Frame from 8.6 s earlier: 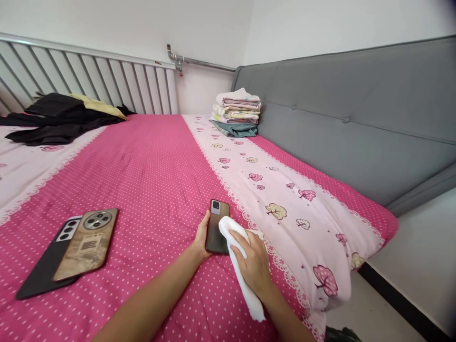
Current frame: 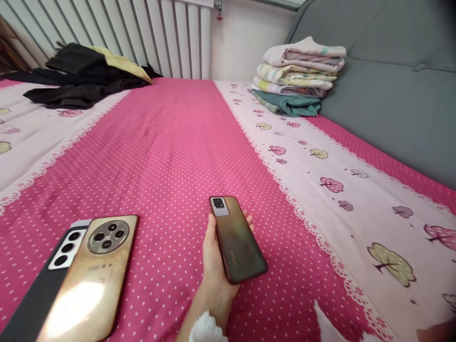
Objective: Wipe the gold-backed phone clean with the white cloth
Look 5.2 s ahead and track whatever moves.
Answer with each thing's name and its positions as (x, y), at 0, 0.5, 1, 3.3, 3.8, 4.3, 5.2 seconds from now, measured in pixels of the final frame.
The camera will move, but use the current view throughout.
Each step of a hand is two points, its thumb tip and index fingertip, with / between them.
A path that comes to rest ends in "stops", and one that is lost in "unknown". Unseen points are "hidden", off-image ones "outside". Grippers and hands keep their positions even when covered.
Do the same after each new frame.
gold-backed phone with square camera: (237, 238) (215, 229) (215, 229) (215, 226) (216, 226) (219, 227) (228, 231)
white cleaning cloth: hidden hidden (272, 212) (267, 210) (267, 210) (267, 210) (285, 205)
left hand: (217, 213)/(240, 211) (194, 210)/(220, 201) (192, 210)/(217, 198) (188, 211)/(219, 195) (189, 214)/(221, 195) (193, 211)/(222, 194) (209, 208)/(231, 202)

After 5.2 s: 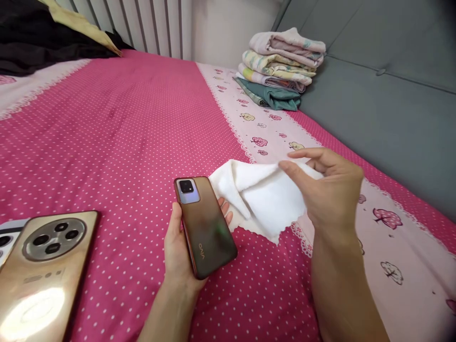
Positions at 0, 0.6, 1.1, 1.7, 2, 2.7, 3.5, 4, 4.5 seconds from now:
gold-backed phone with square camera: (205, 226) (191, 217) (205, 239) (224, 269) (227, 256) (178, 202) (168, 203) (178, 196) (190, 189)
white cleaning cloth: (262, 197) (226, 207) (224, 208) (224, 190) (210, 194) (222, 204) (219, 206) (213, 222) (227, 215)
right hand: (285, 162)/(290, 157) (198, 278)/(192, 259) (166, 278)/(148, 246) (193, 232)/(188, 183) (208, 209)/(211, 166) (169, 297)/(166, 222) (169, 280)/(149, 259) (147, 312)/(120, 297) (150, 321)/(128, 264)

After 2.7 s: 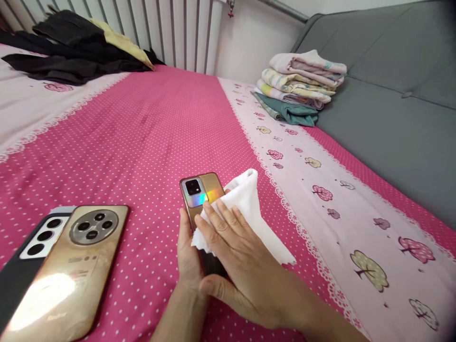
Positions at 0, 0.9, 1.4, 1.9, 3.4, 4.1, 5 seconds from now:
gold-backed phone with square camera: (204, 204) (197, 203) (208, 199) (222, 193) (204, 224) (227, 195) (251, 257)
white cleaning cloth: (242, 211) (239, 213) (232, 228) (247, 222) (260, 220) (256, 229) (283, 203)
right hand: (198, 290)/(197, 221) (198, 274)/(180, 252) (181, 299)/(156, 283) (184, 307)/(168, 253) (205, 251)/(218, 197) (174, 335)/(176, 242) (249, 216)/(255, 172)

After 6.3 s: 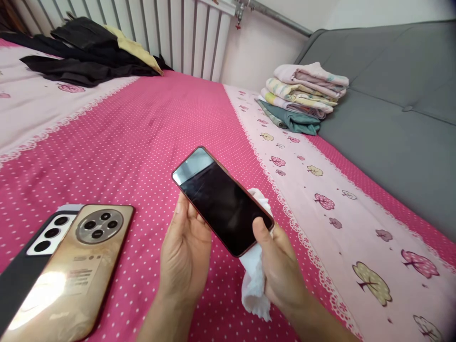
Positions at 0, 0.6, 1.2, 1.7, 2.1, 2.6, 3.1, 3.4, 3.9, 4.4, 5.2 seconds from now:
gold-backed phone with square camera: (222, 201) (186, 226) (174, 227) (200, 213) (217, 240) (247, 288) (252, 268) (231, 256) (208, 243) (204, 234) (202, 221)
white cleaning cloth: (255, 271) (247, 267) (257, 239) (236, 228) (247, 217) (275, 201) (286, 205) (270, 210) (252, 215) (240, 218) (243, 238)
left hand: (184, 199)/(190, 178) (151, 209)/(207, 186) (127, 213)/(183, 191) (184, 206)/(214, 210) unknown
right hand: (253, 216)/(240, 195) (228, 227)/(210, 216) (262, 204)/(254, 204) (185, 319)/(172, 261) (198, 295)/(189, 234) (237, 242)/(234, 193) (253, 216)/(263, 180) (229, 235)/(245, 193) (215, 268)/(217, 217) (233, 252)/(212, 237) (224, 291)/(198, 292)

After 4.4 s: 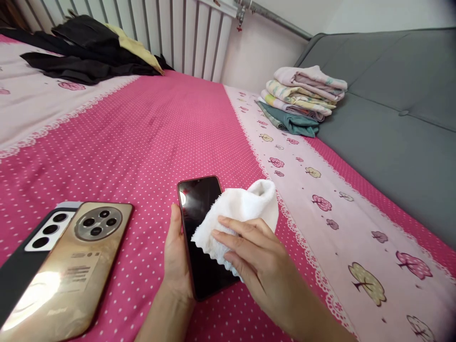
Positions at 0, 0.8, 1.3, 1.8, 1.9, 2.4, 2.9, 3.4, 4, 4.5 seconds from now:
gold-backed phone with square camera: (203, 233) (201, 220) (221, 204) (241, 303) (244, 306) (257, 276) (270, 249) (248, 259) (233, 248) (214, 239)
white cleaning cloth: (239, 217) (241, 237) (240, 232) (261, 215) (266, 214) (271, 231) (284, 242) (268, 252) (265, 262) (264, 276)
left hand: (184, 207)/(220, 194) (178, 205)/(212, 196) (199, 212)/(209, 244) (241, 234)/(270, 237) (245, 235)/(274, 233) (266, 253)/(285, 228) (270, 273)/(278, 219) (235, 249)/(269, 215) (210, 222)/(261, 221) (183, 209)/(233, 220)
right hand: (231, 250)/(210, 235) (221, 288)/(196, 289) (211, 273)/(192, 261) (254, 238)/(242, 221) (261, 233)/(250, 218) (280, 225)/(273, 214) (296, 217)/(288, 213) (276, 209)/(274, 196) (261, 218)/(252, 209) (251, 237)/(240, 237)

